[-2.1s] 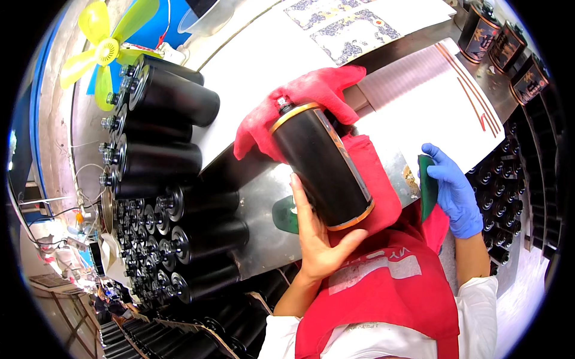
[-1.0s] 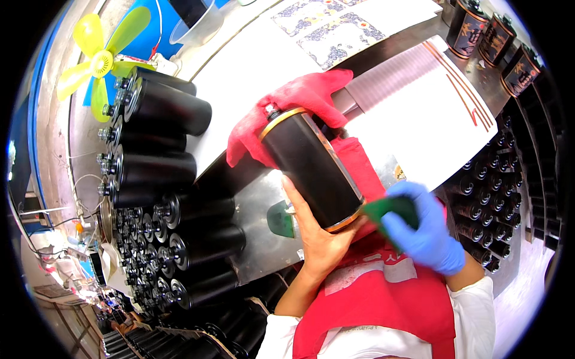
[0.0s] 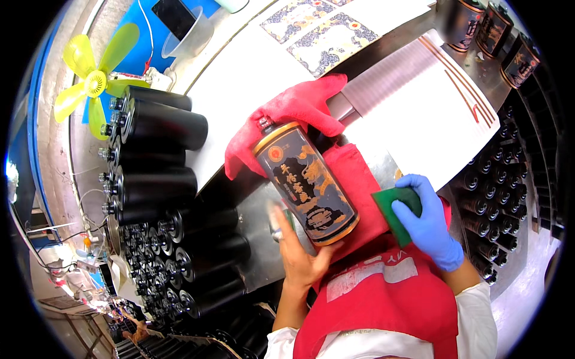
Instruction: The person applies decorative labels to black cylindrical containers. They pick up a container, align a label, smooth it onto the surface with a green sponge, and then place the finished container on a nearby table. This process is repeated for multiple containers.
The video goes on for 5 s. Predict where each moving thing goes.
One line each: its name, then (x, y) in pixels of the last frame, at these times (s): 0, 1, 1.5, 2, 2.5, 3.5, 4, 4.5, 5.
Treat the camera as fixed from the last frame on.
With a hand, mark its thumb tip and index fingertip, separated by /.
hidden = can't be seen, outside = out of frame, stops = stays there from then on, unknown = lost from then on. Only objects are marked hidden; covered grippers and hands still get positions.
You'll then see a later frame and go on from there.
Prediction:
black bottle with label and gold bands: (305, 182) (300, 186) (302, 180) (304, 178) (309, 181) (308, 184) (382, 219) (518, 230) (277, 45)
black cylindrical bottle: (159, 99) (159, 99) (159, 99) (159, 99) (159, 99) (159, 99) (159, 99) (159, 99) (156, 135)
green smoothing pad: (396, 211) (379, 227) (366, 238) (361, 244) (380, 228) (301, 111) (462, 214) (525, 283) (331, 22)
left hand: (326, 231)/(279, 207) (340, 228)/(294, 202) (348, 225)/(302, 192) (344, 226)/(298, 194) (341, 226)/(295, 197) (334, 223)/(281, 203) (347, 238)/(296, 201) (374, 205)/(379, 183) (115, 123)/(100, 126)
right hand: (393, 208)/(394, 190) (378, 224)/(379, 203) (366, 239)/(367, 216) (361, 247)/(362, 221) (375, 229)/(379, 207) (270, 123)/(278, 116) (440, 196)/(435, 174) (537, 252)/(537, 250) outside

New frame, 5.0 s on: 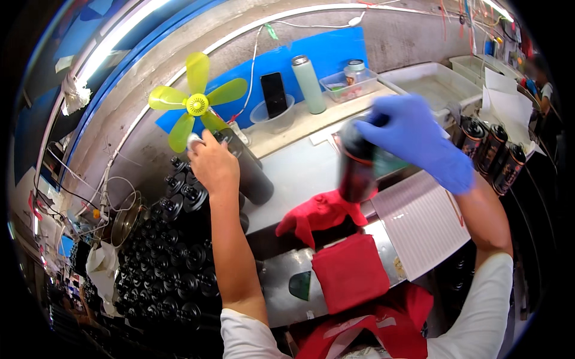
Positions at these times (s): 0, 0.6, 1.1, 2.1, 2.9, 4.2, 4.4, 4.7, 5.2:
black bottle with label and gold bands: (358, 162) (288, 136) stops
black cylindrical bottle: (246, 175) (244, 163) (328, 241) (340, 246) (334, 239) stops
green smoothing pad: (388, 162) (297, 124) (470, 176) (420, 193) hidden (362, 242) (360, 241) (377, 257) (391, 289)
ornate decorative label: (377, 162) (377, 162) (377, 162) (393, 165) (342, 269) (337, 243) (336, 245) (338, 245) (342, 247)
left hand: (224, 148)/(211, 141) (245, 154)/(236, 158) (298, 216)/(293, 217) (348, 248)/(326, 228) (307, 278)/(327, 254) (318, 226)/(315, 228) (312, 224)/(314, 229) (324, 260)/(326, 257) (334, 284)/(332, 289)
right hand: (361, 130)/(372, 128) (276, 108)/(280, 101) (446, 151)/(443, 153) (420, 162)/(423, 163) (361, 258)/(353, 244) (345, 217)/(349, 218) (343, 215)/(348, 217) (356, 239)/(359, 238) (368, 272)/(374, 274)

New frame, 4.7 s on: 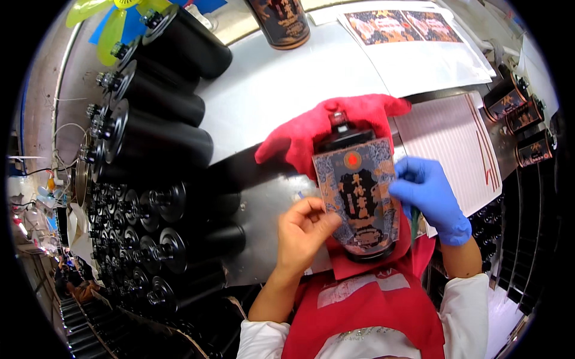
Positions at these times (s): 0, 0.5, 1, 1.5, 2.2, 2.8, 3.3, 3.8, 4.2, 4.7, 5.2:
green smoothing pad: (414, 224) (420, 266) (423, 263) (424, 256) (405, 245) (405, 230) hidden hidden hidden hidden hidden
ornate decorative label: (358, 196) (360, 195) (363, 195) (362, 194) (360, 197) (369, 199) (370, 199) (364, 200) stops
left hand: (333, 216)/(333, 208) (344, 247)/(339, 252) (346, 249)/(340, 255) (328, 240)/(313, 211) (333, 200)/(311, 161) (326, 159)/(331, 159) (328, 148)/(330, 159) (332, 204)/(338, 184) (327, 202)/(333, 181) (341, 184)/(332, 173) (324, 160)/(323, 155)
right hand: (386, 187)/(388, 184) (393, 237)/(399, 239) (396, 235)/(403, 237) (410, 221)/(411, 194) (373, 204)/(386, 135) (381, 202)/(386, 134) (389, 198)/(390, 135) stops

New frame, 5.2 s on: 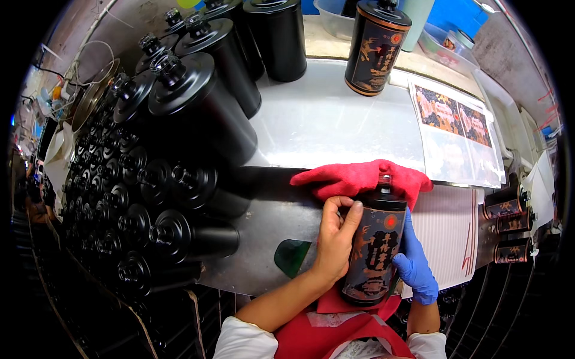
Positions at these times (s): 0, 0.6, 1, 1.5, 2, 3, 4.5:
black cylindrical bottle: (374, 248) (374, 247) (375, 249) (377, 250) (377, 250) (377, 250) (352, 241)
green smoothing pad: hidden (393, 285) (387, 291) (377, 299) (360, 294) (394, 250) (392, 242)
dark green rounded smoothing pad: (291, 257) (291, 257) (291, 257) (291, 254) (281, 261) (341, 242) (300, 246)
ornate decorative label: (376, 253) (374, 252) (376, 254) (378, 253) (378, 253) (378, 253) (352, 244)
left hand: (354, 208)/(354, 202) (341, 209)/(347, 203) (346, 258)/(330, 210) (297, 258)/(285, 238) (290, 252)/(282, 240) (351, 231)/(341, 221) (320, 246)/(313, 238)
right hand: (393, 257)/(405, 204) (399, 258)/(408, 201) (418, 246)/(389, 225) (392, 298)/(395, 285) (370, 306)/(361, 303) (410, 244)/(420, 225) (398, 235)/(408, 221)

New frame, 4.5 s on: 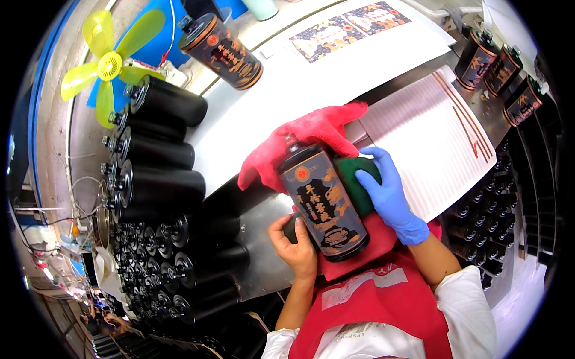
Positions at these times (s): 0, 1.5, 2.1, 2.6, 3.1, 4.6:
black cylindrical bottle: (323, 202) (310, 202) (311, 201) (314, 207) (328, 198) (332, 196)
green smoothing pad: (357, 181) (369, 233) (389, 239) (347, 262) (335, 276) (291, 180)
dark green rounded smoothing pad: (293, 229) (293, 245) (285, 233) (282, 240) stops
ornate decorative label: (323, 204) (306, 203) (306, 203) (313, 211) (330, 201) (349, 217)
left hand: (297, 221)/(288, 218) (316, 256)/(329, 228) (322, 254)/(343, 235) (330, 260)/(290, 231) (345, 242)/(313, 212) (354, 245)/(304, 217)
right hand: (358, 172)/(361, 152) (385, 237)/(382, 235) (401, 238)/(403, 233) (365, 251)/(353, 244) (353, 264)/(343, 262) (321, 195)/(299, 196)

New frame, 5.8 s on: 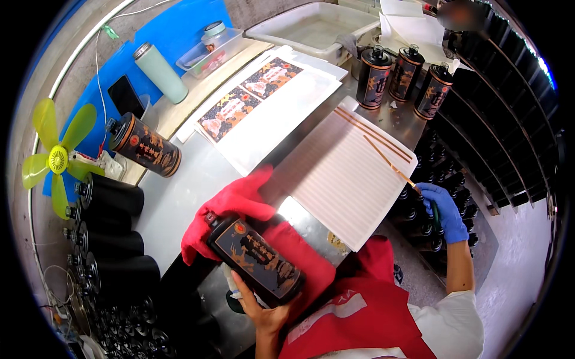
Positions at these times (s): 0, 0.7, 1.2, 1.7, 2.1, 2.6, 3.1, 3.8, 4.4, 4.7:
black cylindrical bottle: (255, 261) (260, 258) (253, 261) (232, 259) (232, 259) (232, 259) (232, 259) (232, 259) (232, 254) (253, 261)
green smoothing pad: (436, 215) hidden hidden (411, 182) (363, 162) (344, 166) (341, 166) (340, 169) (335, 174) (329, 181)
ornate decorative label: (260, 258) (265, 256) (257, 258) (225, 257) (225, 257) (225, 257) (225, 257) (225, 257) (227, 247) (250, 261)
thin gold strip: (392, 164) (377, 207) (322, 248) (314, 252) (280, 232) (255, 206) (256, 206) (259, 206) (263, 206) (254, 211)
left hand: (299, 295)/(235, 273) (304, 289)/(243, 269) (302, 294)/(252, 275) (274, 295)/(274, 293) (246, 291)/(244, 286) (214, 249)/(214, 247) (216, 245)/(213, 244) (218, 239)/(207, 243) (308, 280)/(269, 255) (296, 289)/(250, 271)
right hand: (423, 193)/(416, 188) (390, 200)/(394, 202) (357, 237)/(359, 226) (360, 173)/(367, 160) (316, 157)/(318, 153) (304, 152)/(309, 154) (303, 153)/(308, 155) (304, 157)/(308, 159) (296, 162)/(304, 164) (289, 170)/(296, 173)

